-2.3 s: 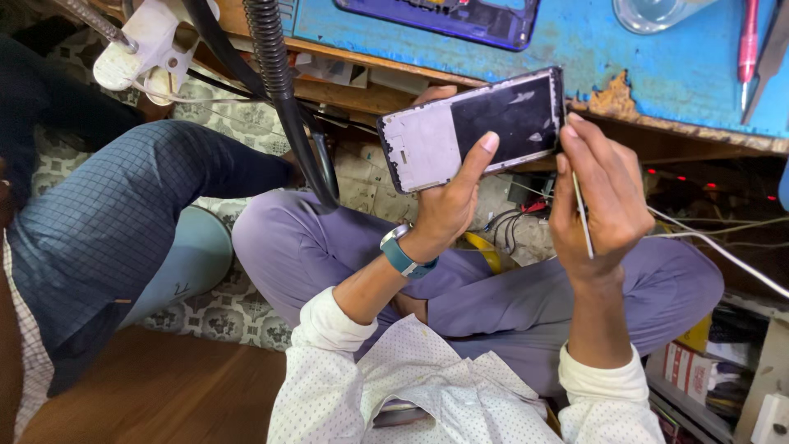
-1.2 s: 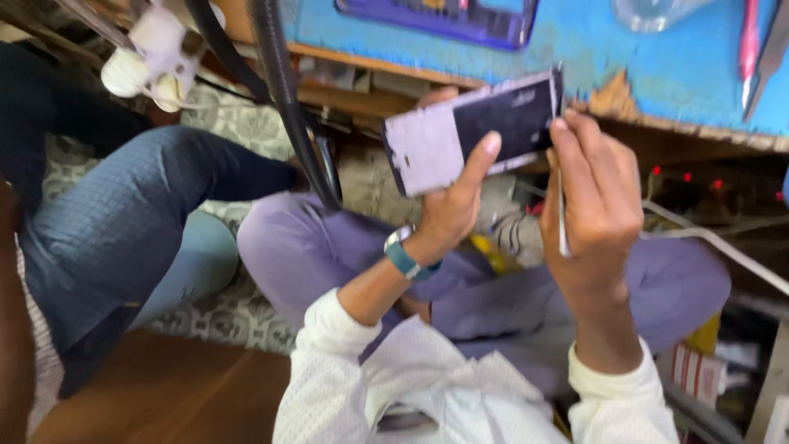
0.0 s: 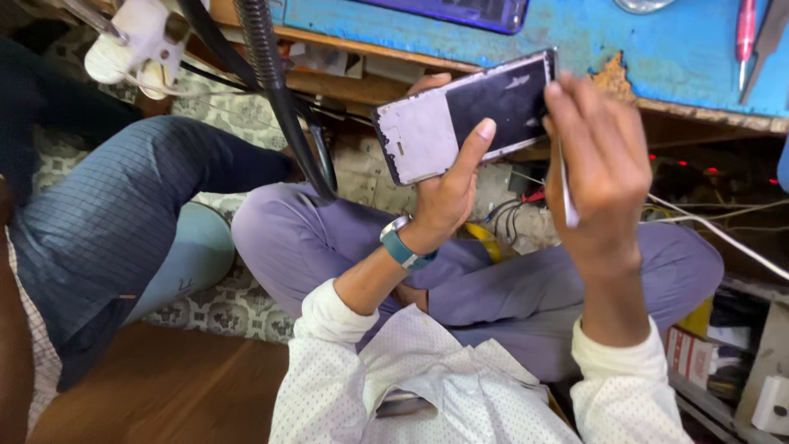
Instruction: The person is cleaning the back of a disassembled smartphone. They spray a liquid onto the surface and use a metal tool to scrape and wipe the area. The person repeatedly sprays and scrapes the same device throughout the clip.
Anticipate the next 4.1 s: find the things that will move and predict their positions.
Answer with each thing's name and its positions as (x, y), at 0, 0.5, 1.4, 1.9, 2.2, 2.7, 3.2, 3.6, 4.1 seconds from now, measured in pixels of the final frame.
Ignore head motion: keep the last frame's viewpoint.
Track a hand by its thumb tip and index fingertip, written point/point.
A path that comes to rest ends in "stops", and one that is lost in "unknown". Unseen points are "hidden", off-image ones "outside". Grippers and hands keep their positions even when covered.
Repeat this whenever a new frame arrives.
disassembled smartphone frame: (466, 117) (470, 124) (469, 119) (494, 139) (491, 142) (491, 140) (492, 137) (494, 135) (484, 134)
thin metal scraping tool: (566, 179) (680, 140) (715, 52) stops
stained orange patterned cloth: hidden hidden hidden (572, 235) (579, 153) (572, 186) (584, 159) stops
left hand: (486, 131)/(450, 90) (487, 136)/(448, 93) (492, 136)/(440, 82) (517, 147)/(485, 103) (512, 151)/(475, 102) (515, 148)/(474, 98) (516, 146)/(477, 105) (517, 143)/(475, 95) (508, 142)/(468, 92)
right hand: (557, 119)/(559, 91) (721, 118)/(722, 120) (527, 131)/(537, 109) (639, 128)/(666, 116) (603, 113)/(599, 79) (613, 125)/(617, 104) (614, 115)/(606, 87) (607, 143)/(602, 105) (595, 131)/(592, 103)

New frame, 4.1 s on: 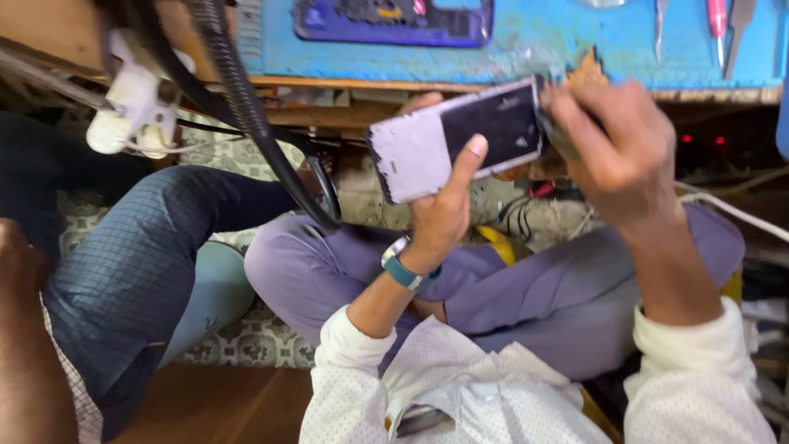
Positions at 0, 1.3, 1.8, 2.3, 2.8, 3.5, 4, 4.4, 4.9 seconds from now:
stained orange patterned cloth: (552, 146) (552, 143) (534, 174) (537, 174) (546, 165) (500, 158) (490, 164) (519, 145) (546, 172)
right hand: (564, 121)/(553, 96) (574, 101)/(555, 82) (570, 102)/(553, 82) (560, 116)/(540, 91) (581, 105)/(564, 81) (511, 133)/(486, 102) (503, 121)/(486, 106) (529, 114)/(520, 88) (593, 131)/(612, 115)

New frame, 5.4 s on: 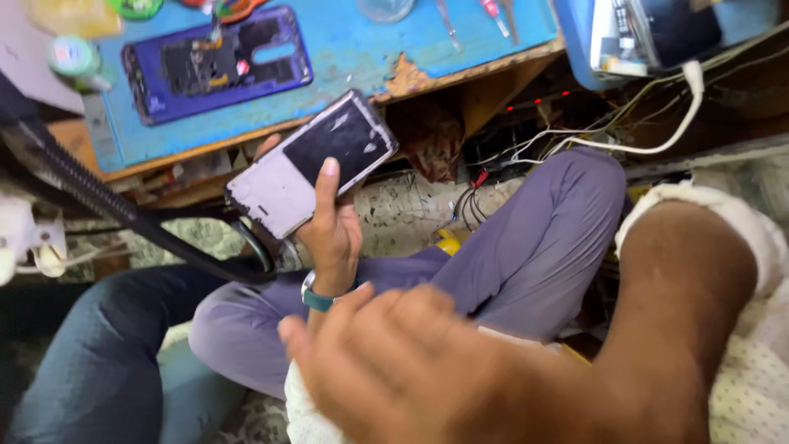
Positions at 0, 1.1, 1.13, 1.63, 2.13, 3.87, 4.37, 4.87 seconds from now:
disassembled smartphone frame: (312, 165) (307, 163) (307, 163) (315, 158) (315, 159) (307, 192) (340, 170) (335, 179)
white charging cable: (660, 148) (660, 148) (660, 148) (628, 147) (622, 147) hidden hidden hidden
clear spray bottle: hidden hidden hidden hidden hidden (502, 124) (436, 214) (420, 194)
left hand: (335, 166)/(270, 137) (327, 166)/(263, 140) (329, 167)/(265, 141) (337, 162)/(274, 136) (339, 162)/(278, 135) (314, 179)/(208, 141) (336, 146)/(258, 107) (342, 162)/(258, 115)
right hand: (346, 351)/(306, 314) (392, 309)/(394, 275) (432, 277)/(441, 244) (691, 83)/(701, 68) (693, 69)/(701, 68) (475, 105)/(508, 46) (421, 213)/(421, 181) (404, 191)/(398, 161)

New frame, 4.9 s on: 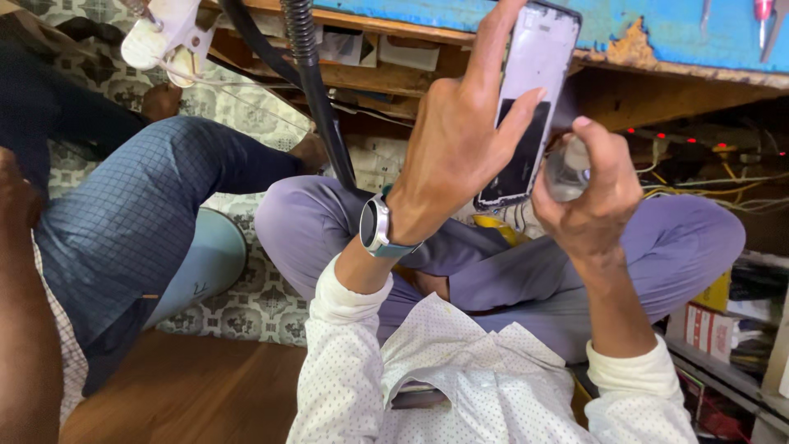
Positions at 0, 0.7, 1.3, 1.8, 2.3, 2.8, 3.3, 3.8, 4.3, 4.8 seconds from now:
disassembled smartphone frame: (528, 105) (547, 122) (551, 125) (522, 88) (520, 88) (523, 98) (498, 62) (543, 28) (625, 85) (633, 89)
clear spray bottle: (570, 168) (632, 154) (634, 160) (567, 202) (599, 178) (613, 147) (566, 197) (565, 225) (747, 146) (723, 122)
left hand: (537, 91)/outside (554, 119)/(529, 1) (561, 119)/(546, 20) (514, 45)/outside (517, 54)/outside (524, 74)/outside (492, 30)/outside (502, 52)/(434, 15) (588, 123)/(591, 62) (593, 125)/(597, 62)
right hand: (541, 158)/(583, 121) (595, 132)/(674, 101) (587, 141)/(669, 106) (542, 182)/(591, 169) (559, 160)/(628, 142) (573, 128)/(644, 95) (543, 175)/(591, 161) (555, 213)/(637, 128) (694, 129)/outside (683, 97)/(779, 65)

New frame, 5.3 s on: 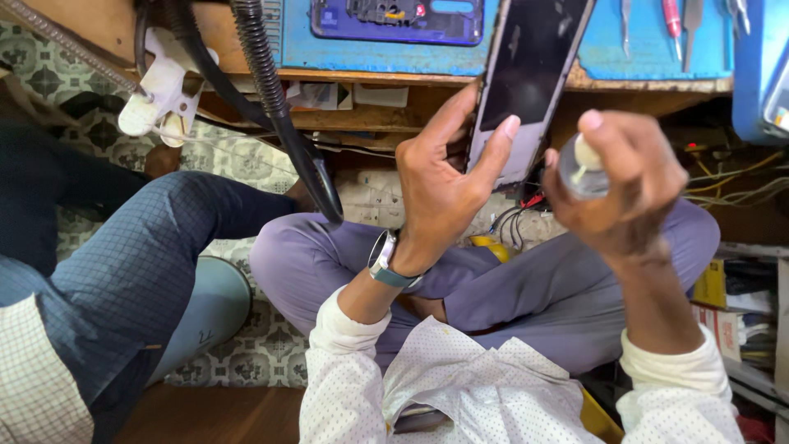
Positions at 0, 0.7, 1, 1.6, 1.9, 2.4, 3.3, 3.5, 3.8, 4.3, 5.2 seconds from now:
disassembled smartphone frame: (528, 80) (448, 99) (433, 112) (420, 81) (484, 90) (527, 113) (533, 117) (538, 122) (538, 124) (530, 121) (516, 113)
thin metal scraping tool: (625, 27) (625, 27) (625, 27) (625, 27) (625, 27) (695, 23) (696, 111) (707, 115) (713, 119) (705, 117) (601, 142)
clear spray bottle: (586, 166) (567, 179) (556, 121) hidden hidden hidden hidden hidden hidden hidden hidden
left hand: (510, 122)/(495, 86) (453, 103)/(405, 72) (401, 110)/(391, 68) (369, 85)/(448, 56) (464, 102)/(498, 80) (526, 133)/(521, 112) (521, 127)/(516, 122) (525, 132)/(518, 120) (527, 134)/(518, 121) (521, 135)/(518, 124) (525, 141)/(512, 117)
right hand: (553, 147)/(598, 119) (542, 186)/(586, 143) (552, 142)/(561, 122) (547, 85)/(563, 65) (604, 80)/(618, 82) (694, 13)/(695, 14) (627, 82)/(627, 70) (626, 84)/(618, 70) (635, 84)/(622, 70) (626, 88)/(612, 75) (567, 98)/(573, 75)

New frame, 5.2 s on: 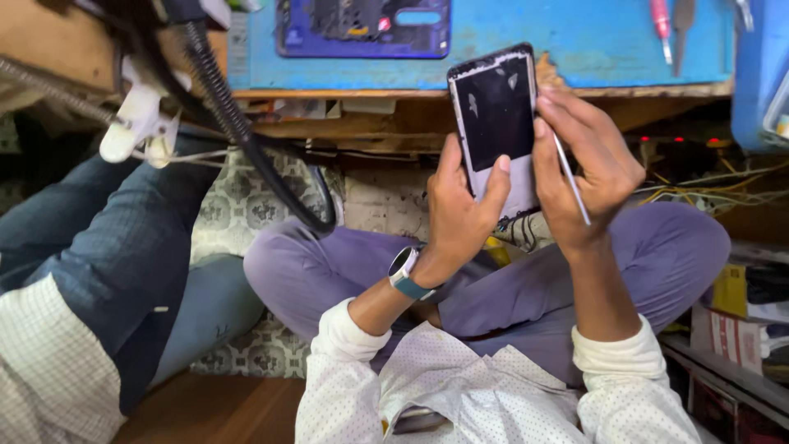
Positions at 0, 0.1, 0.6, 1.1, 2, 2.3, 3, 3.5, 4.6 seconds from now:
disassembled smartphone frame: (498, 133) (490, 135) (485, 133) (486, 132) (481, 133) (482, 124) (483, 128) (490, 137) (482, 132)
thin metal scraping tool: (567, 173) (555, 171) (539, 177) (529, 177) (515, 181) (520, 200) (523, 175) (602, 125) (536, 187)
left hand: (506, 161)/(494, 137) (501, 157)/(486, 135) (490, 144)/(472, 121) (486, 140)/(472, 123) (485, 143)/(473, 126) (484, 137)/(470, 123) (485, 140)/(472, 125) (487, 147)/(474, 122) (481, 145)/(468, 127)
right hand: (545, 121)/(549, 99) (532, 120)/(535, 98) (523, 122)/(523, 101) (523, 119)/(520, 101) (510, 126)/(509, 102) (513, 139)/(511, 116) (514, 115)/(512, 98) (533, 86)/(525, 75) (517, 130)/(515, 113)

